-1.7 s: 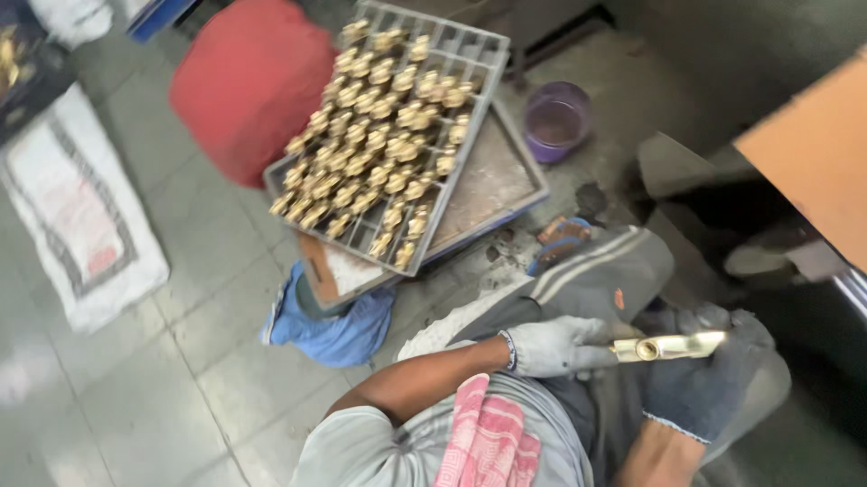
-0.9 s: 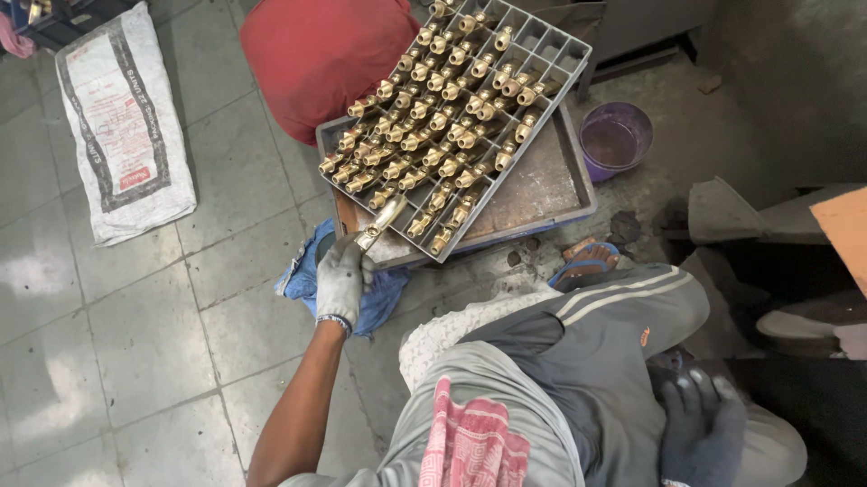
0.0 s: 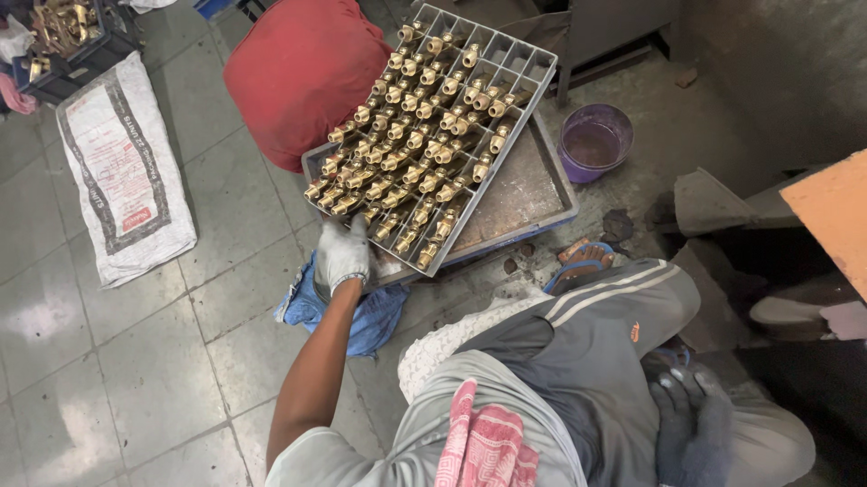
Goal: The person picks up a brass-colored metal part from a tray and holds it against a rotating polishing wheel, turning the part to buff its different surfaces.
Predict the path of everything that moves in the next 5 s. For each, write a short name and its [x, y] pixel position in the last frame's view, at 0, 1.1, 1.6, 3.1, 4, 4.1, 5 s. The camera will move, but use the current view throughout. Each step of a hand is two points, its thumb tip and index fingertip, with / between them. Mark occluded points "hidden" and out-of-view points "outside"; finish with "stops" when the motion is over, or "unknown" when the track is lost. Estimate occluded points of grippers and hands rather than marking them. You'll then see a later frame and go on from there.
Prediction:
brass tap body: [370, 214] [650, 309] [816, 460] outside outside outside outside
left hand: [360, 215]/[341, 221] [625, 220]/[618, 242] outside/[842, 382] outside outside outside outside
right hand: [712, 393]/[701, 375] [640, 382]/[679, 345] [712, 480]/[774, 476] [670, 485]/[747, 486] outside/[684, 465] stops

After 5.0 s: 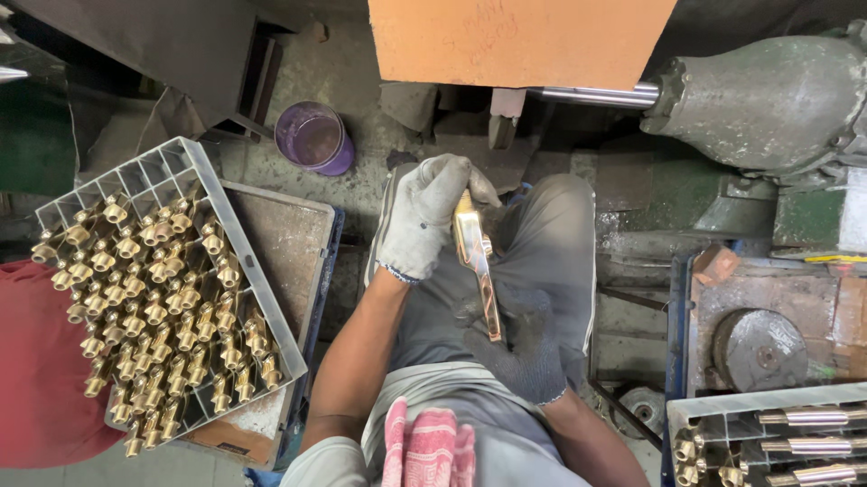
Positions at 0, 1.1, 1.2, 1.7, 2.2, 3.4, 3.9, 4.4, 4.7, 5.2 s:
brass tap body: [477, 265] [494, 261] [496, 261] [504, 273] [501, 283] [496, 177] [498, 169] [489, 228] [491, 246] [492, 252]
left hand: [465, 159]/[481, 194] [470, 181]/[488, 194] [468, 191]/[489, 194] [487, 200]/[501, 201] [499, 203]/[508, 202] [486, 172]/[502, 167] [478, 176]/[494, 180] [463, 179]/[489, 166] [475, 195]/[507, 177] [481, 199]/[510, 178]
right hand: [470, 337]/[466, 306] [530, 299]/[488, 295] [531, 308]/[485, 298] [533, 318]/[484, 315] [524, 315]/[492, 289] [503, 178]/[496, 172] [500, 166]/[503, 168] [481, 294]/[482, 260] [504, 297]/[489, 293] [490, 306]/[477, 302]

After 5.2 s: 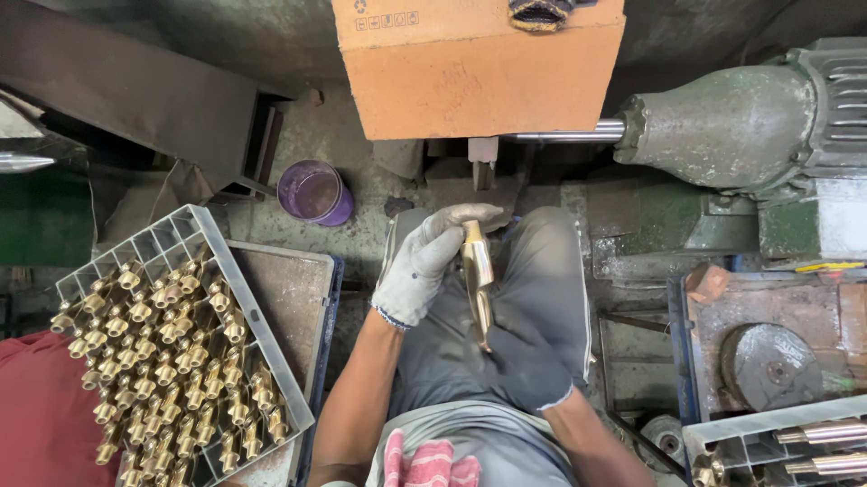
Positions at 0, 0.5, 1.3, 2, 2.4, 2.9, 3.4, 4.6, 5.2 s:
brass tap body: [478, 281] [490, 277] [481, 224] [489, 209] [483, 199] [471, 228] [473, 242] [475, 189] [508, 265]
left hand: [460, 235]/[487, 212] [465, 231]/[492, 209] [471, 207]/[480, 211] [491, 227]/[491, 228] [472, 218]/[480, 215] [421, 231]/[426, 217] [445, 276]/[441, 237] [501, 174]/[482, 181] [515, 315]/[518, 305]
right hand: [483, 333]/[471, 330] [495, 327]/[507, 308] [471, 235]/[487, 224] [477, 194]/[486, 199] [475, 194]/[491, 203] [512, 230]/[510, 214] [508, 219]/[500, 211] [479, 196]/[468, 201] [509, 218]/[492, 216]

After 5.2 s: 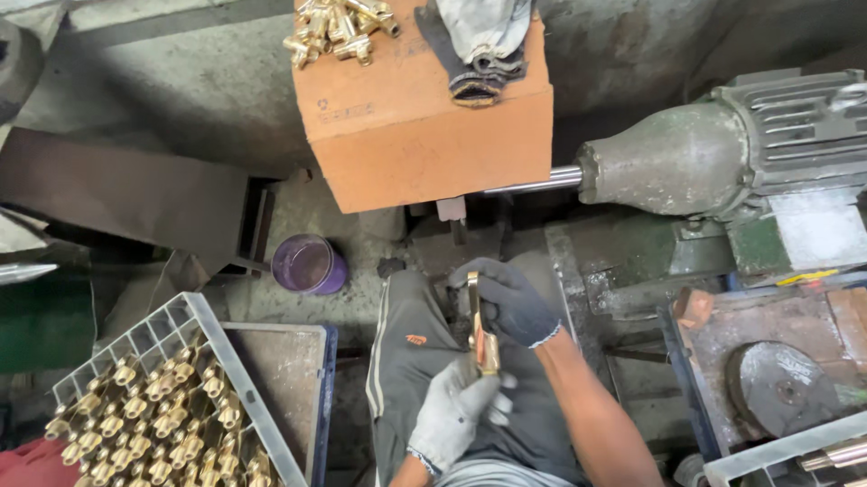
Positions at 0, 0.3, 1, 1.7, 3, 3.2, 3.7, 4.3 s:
brass tap body: [481, 329] [487, 353] [485, 370] stops
left hand: [493, 378]/[498, 367] [505, 425]/[521, 417] [508, 446]/[521, 434] [508, 446]/[521, 435] [510, 450]/[519, 443] [510, 450]/[519, 441] [509, 445]/[522, 436] [501, 445]/[510, 448]
right hand: [474, 284]/[460, 284] [475, 298]/[457, 303] [464, 322]/[452, 321] [466, 316]/[450, 316] [470, 327]/[449, 321] [464, 339]/[453, 325] [470, 324]/[457, 322] [478, 325]/[469, 308]

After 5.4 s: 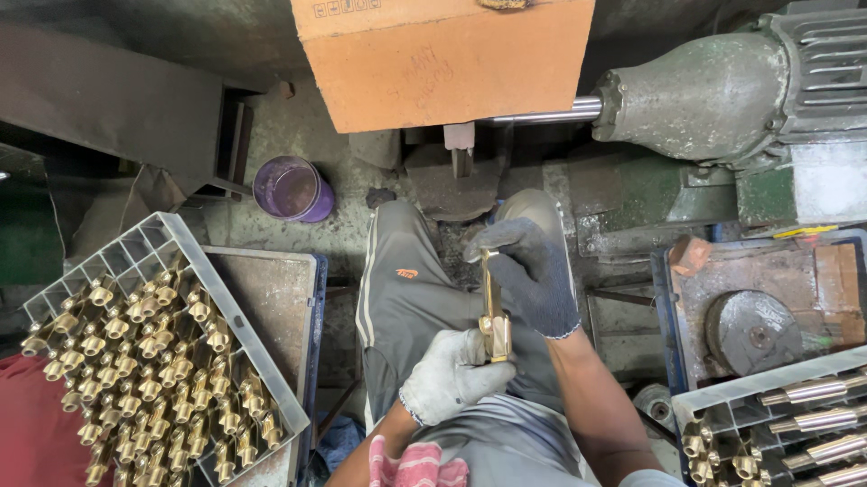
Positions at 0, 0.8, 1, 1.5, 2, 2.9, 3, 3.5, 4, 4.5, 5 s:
brass tap body: [492, 310] [489, 310] [489, 310] [492, 311] [488, 311] [484, 313] [485, 313] [477, 317] [466, 285] [462, 291] [457, 295]
left hand: [510, 371]/[502, 373] [510, 368]/[505, 370] [510, 368]/[505, 369] [512, 371]/[507, 371] [507, 374]/[506, 373] [504, 379]/[503, 378] [504, 379]/[505, 378] [458, 385]/[479, 385] [400, 296]/[426, 296] [390, 297]/[418, 306] [376, 300]/[405, 307]
right hand: [493, 262]/[488, 245] [490, 277]/[479, 247] [490, 281]/[479, 249] [494, 263]/[485, 247] [492, 287]/[476, 249] [484, 290]/[469, 251] [483, 290]/[468, 251] [496, 269]/[492, 249] [515, 278]/[525, 248] [512, 281]/[521, 255] [513, 284]/[519, 262]

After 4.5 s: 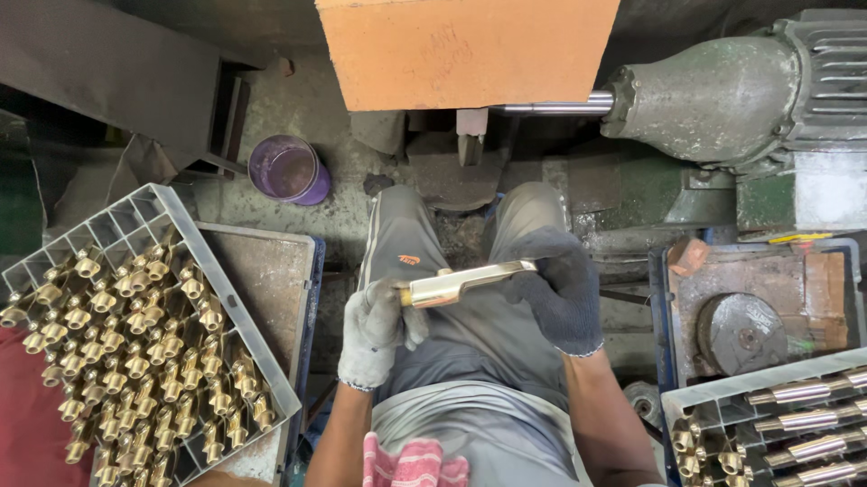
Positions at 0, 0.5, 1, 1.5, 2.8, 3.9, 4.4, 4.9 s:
brass tap body: [465, 283] [460, 287] [457, 288] [458, 289] [476, 263] [494, 293] [491, 298] [487, 295]
left hand: [391, 286]/[418, 296] [378, 288]/[406, 296] [373, 287]/[406, 301] [371, 286]/[409, 300] [405, 254]/[424, 254] [470, 227]/[498, 214] stops
right hand: [516, 275]/[527, 249] [516, 278]/[525, 255] [514, 279]/[522, 260] [514, 280]/[523, 262] [529, 267]/[543, 251] [485, 369]/[525, 341] [475, 365]/[503, 369] [471, 364]/[508, 362]

